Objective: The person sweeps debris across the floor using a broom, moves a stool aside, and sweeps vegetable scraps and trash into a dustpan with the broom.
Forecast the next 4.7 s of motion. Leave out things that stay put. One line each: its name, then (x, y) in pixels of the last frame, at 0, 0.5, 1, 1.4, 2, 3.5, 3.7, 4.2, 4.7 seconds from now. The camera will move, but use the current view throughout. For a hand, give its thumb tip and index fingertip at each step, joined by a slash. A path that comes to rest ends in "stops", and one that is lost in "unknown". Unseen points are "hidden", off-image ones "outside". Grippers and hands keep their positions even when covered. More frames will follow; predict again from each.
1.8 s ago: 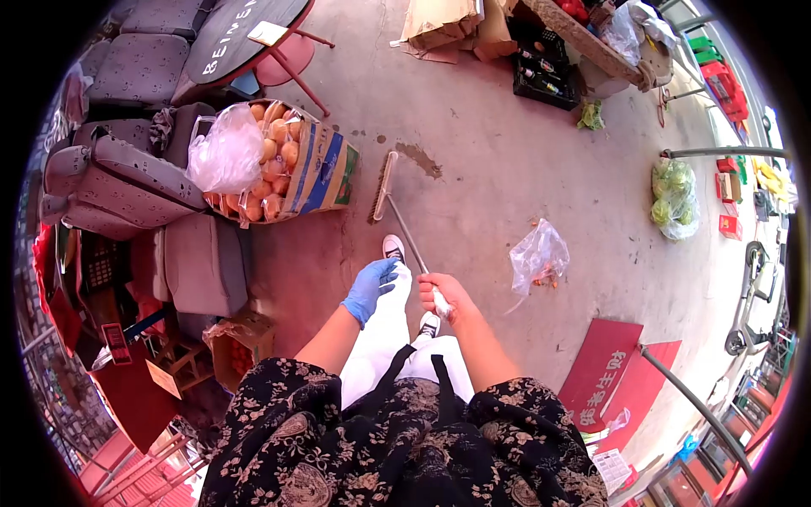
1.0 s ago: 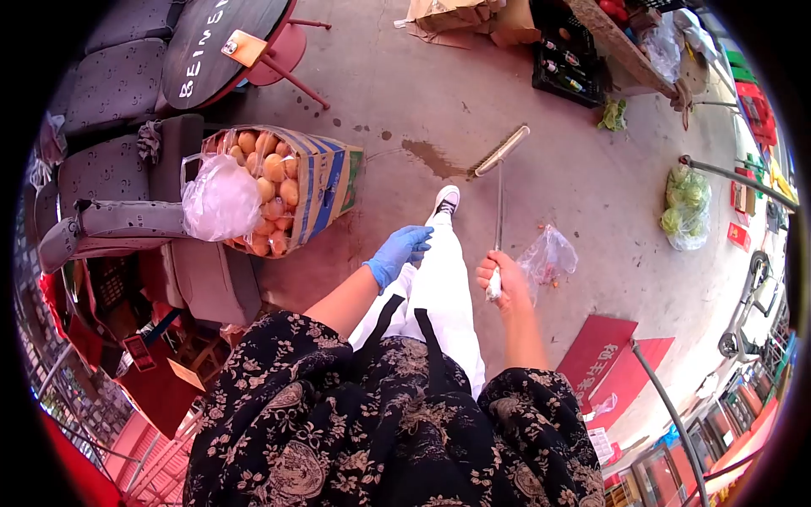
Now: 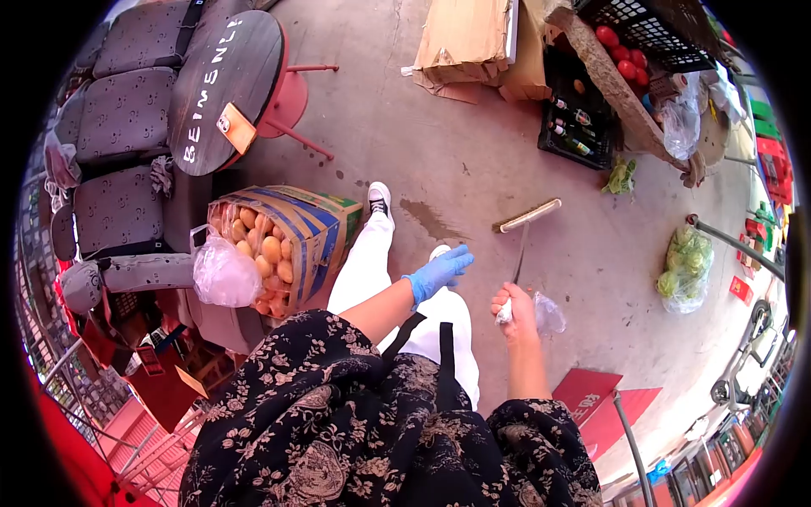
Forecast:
long-handled broom: (525, 237) (320, 104) (310, 82) (409, 103) (587, 285) outside outside outside outside
left hand: (469, 257)/(464, 248) (348, 148)/(353, 147) (353, 101)/(354, 109) (444, 157)/(440, 154) (545, 284)/(535, 282) (263, 4)/(278, 3) outside outside outside
right hand: (505, 285)/(507, 291) (344, 165)/(348, 167) (349, 113)/(342, 117) (432, 164)/(429, 167) (560, 328)/(559, 330) outside outside outside outside

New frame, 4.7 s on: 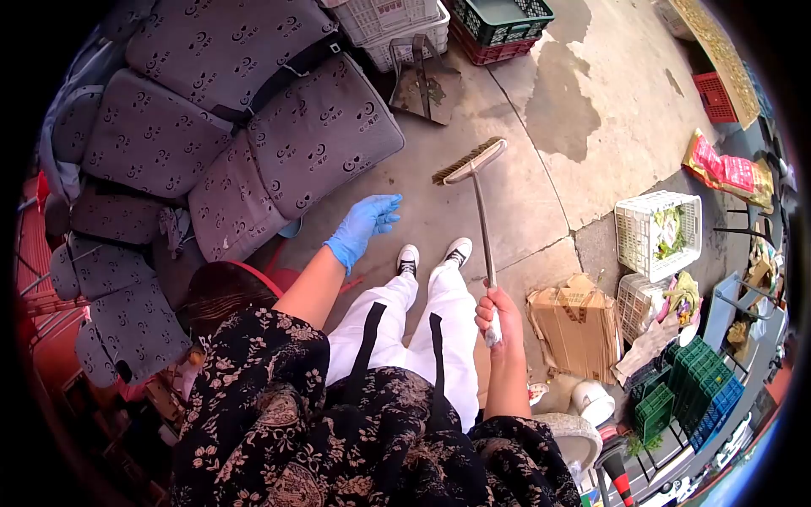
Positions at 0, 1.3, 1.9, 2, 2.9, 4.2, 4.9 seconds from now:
long-handled broom: (482, 213) (519, 64) (542, 68) (549, 69) (456, 164) (383, 374) (335, 468)
metal dustpan with long handle: (419, 86) (421, 104) (422, 115) (436, 148) (433, 244) (416, 327) (393, 415)
left hand: (388, 202)/(398, 200) (422, 52)/(422, 39) (474, 93)/(463, 95) (487, 95)/(476, 100) (442, 262)/(433, 268) (410, 417)/(413, 418) outside
right hand: (492, 290)/(490, 285) (559, 103)/(553, 108) (592, 105)/(588, 108) (596, 103)/(594, 104) (526, 165)/(519, 162) (444, 327)/(442, 325) (334, 458)/(338, 457)

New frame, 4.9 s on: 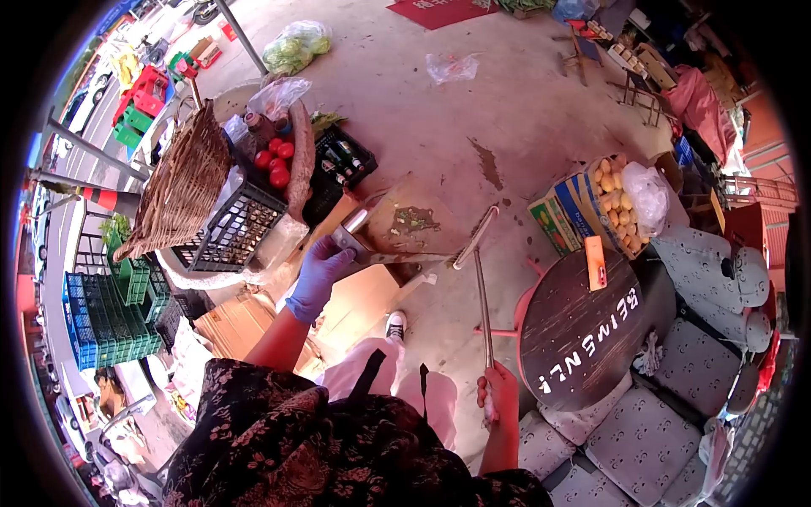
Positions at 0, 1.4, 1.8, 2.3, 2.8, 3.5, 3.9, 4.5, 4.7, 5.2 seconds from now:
long-handled broom: (483, 292) (346, 20) (317, 51) (401, 9) outside (449, 18) (402, 11) (435, 8) (444, 13) outside
metal dustpan with long handle: (405, 226) (342, 54) (341, 47) (370, 22) (391, 12) (397, 26) (390, 27) (388, 29) (383, 32) (369, 27)
crumpled clear plastic bag: (451, 67) (451, 67) (451, 67) (451, 67) (451, 67) (457, 65) (390, 58) (397, 80) (392, 84) (377, 79)
large clump of cabbage leaves: (322, 123) (322, 123) (324, 102) (396, 40) outside outside outside (389, 18) (384, 21) (370, 16)
left hand: (350, 252)/(349, 244) (350, 60)/(348, 64) (345, 52)/(343, 55) (363, 24)/(362, 26) (377, 13)/(376, 17) (391, 26)/(388, 29) (385, 28)/(383, 31) (378, 29)/(376, 32) (372, 31)/(370, 35) (358, 27)/(357, 30)
right hand: (488, 370)/(483, 369) (364, 25)/(368, 26) (329, 56)/(332, 54) (424, 8)/(427, 9) outside (441, 22)/(447, 26) (408, 8)/(408, 13) outside/(447, 5) (445, 10)/(446, 12) outside/(387, 1)

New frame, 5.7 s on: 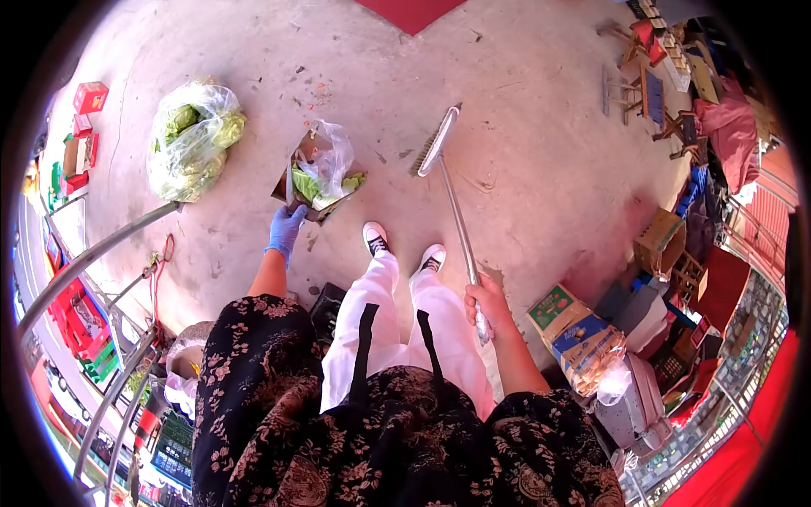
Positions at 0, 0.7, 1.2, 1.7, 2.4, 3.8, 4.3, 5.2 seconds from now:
long-handled broom: (451, 196) (509, 190) (591, 234) (551, 160) (533, 51) (285, 134) (243, 59) (270, 239)
metal dustpan with long handle: (317, 177) (417, 180) (471, 164) (441, 107) (409, 65) (306, 230) (293, 228) (332, 287)
crumpled clear plastic bag: (328, 160) (384, 164) (417, 146) (407, 119) (366, 102) (332, 198) (328, 181) (346, 200)
large clump of cabbage leaves: (313, 185) (421, 183) (478, 166) (449, 104) (416, 56) (287, 242) (263, 241) (321, 323)
left hand: (305, 207)/(301, 210) (385, 194)/(377, 194) (436, 170)/(425, 170) (399, 129)/(391, 130) (382, 75)/(374, 82) (325, 261)/(327, 265) (314, 258)/(318, 260) (357, 303)/(361, 302)
right hand: (469, 285)/(470, 285) (502, 242)/(501, 246) (571, 283)/(569, 284) (518, 189)/(517, 194) (546, 105)/(547, 108) (329, 147)/(333, 151) (294, 58)/(298, 55) (326, 213)/(328, 209)

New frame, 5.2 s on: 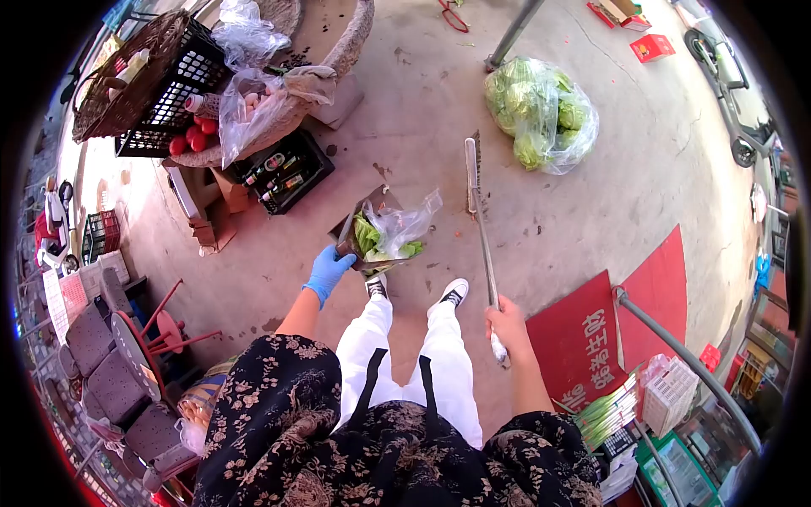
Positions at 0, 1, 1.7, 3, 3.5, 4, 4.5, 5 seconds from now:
long-handled broom: (483, 234) (393, 43) (447, 40) (454, 33) (437, 52) (424, 115) (465, 221) (465, 273)
metal dustpan with long handle: (376, 232) (359, 98) (376, 70) (402, 59) (382, 89) (369, 107) (353, 161) (371, 226)
crumpled clear plastic bag: (405, 223) (378, 86) (392, 63) (418, 53) (396, 83) (385, 101) (377, 164) (398, 233)
large clump of cabbage leaves: (371, 237) (359, 102) (373, 72) (397, 62) (376, 93) (358, 113) (344, 162) (368, 225)
small green cabbage leaves: hidden hidden (401, 54) (427, 63) (423, 111) (432, 136) (477, 208) (477, 208)
left hand: (353, 256)/(347, 255) (348, 121)/(342, 127) (361, 89)/(356, 93) (391, 76)/(383, 80) (371, 102)/(362, 108) (345, 129)/(338, 131) (320, 173)/(312, 170) (347, 229)/(339, 224)
right hand: (490, 310)/(491, 311) (419, 64)/(421, 75) (498, 70)/(505, 79) (466, 67)/(465, 70) (465, 94)/(462, 99) (441, 175)/(436, 184) (471, 296)/(469, 305) (499, 346)/(501, 348)

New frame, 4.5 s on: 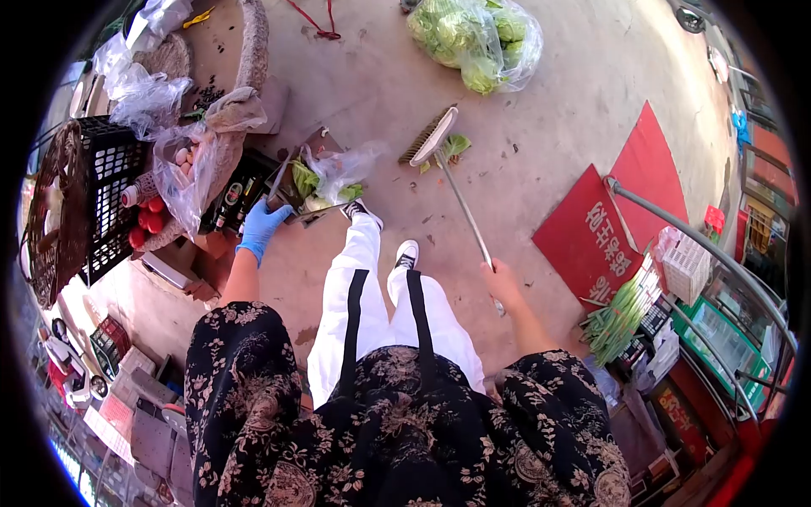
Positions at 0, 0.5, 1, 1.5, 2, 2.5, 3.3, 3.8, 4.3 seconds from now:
long-handled broom: (455, 190) (469, 231) (515, 216) (548, 198) (455, 217) (425, 238) (407, 263) (357, 309) (393, 327)
metal dustpan with long handle: (317, 177) (362, 226) (403, 204) (381, 194) (376, 192) (360, 200) (317, 278) (301, 321) (300, 334)
crumpled clear plastic bag: (342, 169) (390, 220) (428, 201) (407, 199) (403, 198) (373, 216) (331, 282) (315, 323) (314, 338)
large clump of cabbage leaves: (308, 183) (359, 226) (400, 202) (379, 196) (379, 193) (352, 210) (306, 288) (292, 331) (289, 343)
small green cabbage leaves: (451, 147) (451, 147) (451, 147) (451, 147) (415, 168) (373, 190) (315, 226) (301, 265) (303, 269)
left hand: (290, 208)/(280, 206) (341, 242)/(330, 238) (391, 211)/(375, 208) (369, 208)/(358, 204) (374, 198)/(358, 196) (352, 221)/(341, 215) (299, 303)/(290, 301) (282, 345)/(278, 342) (283, 358)/(278, 354)
right hand: (486, 264)/(487, 272) (524, 290)/(526, 289) (545, 319)/(546, 312) (541, 255)/(547, 250) (454, 304)/(466, 288) (482, 334)/(481, 313) (455, 322)/(456, 307) (381, 352)/(383, 354) (428, 363)/(426, 364)

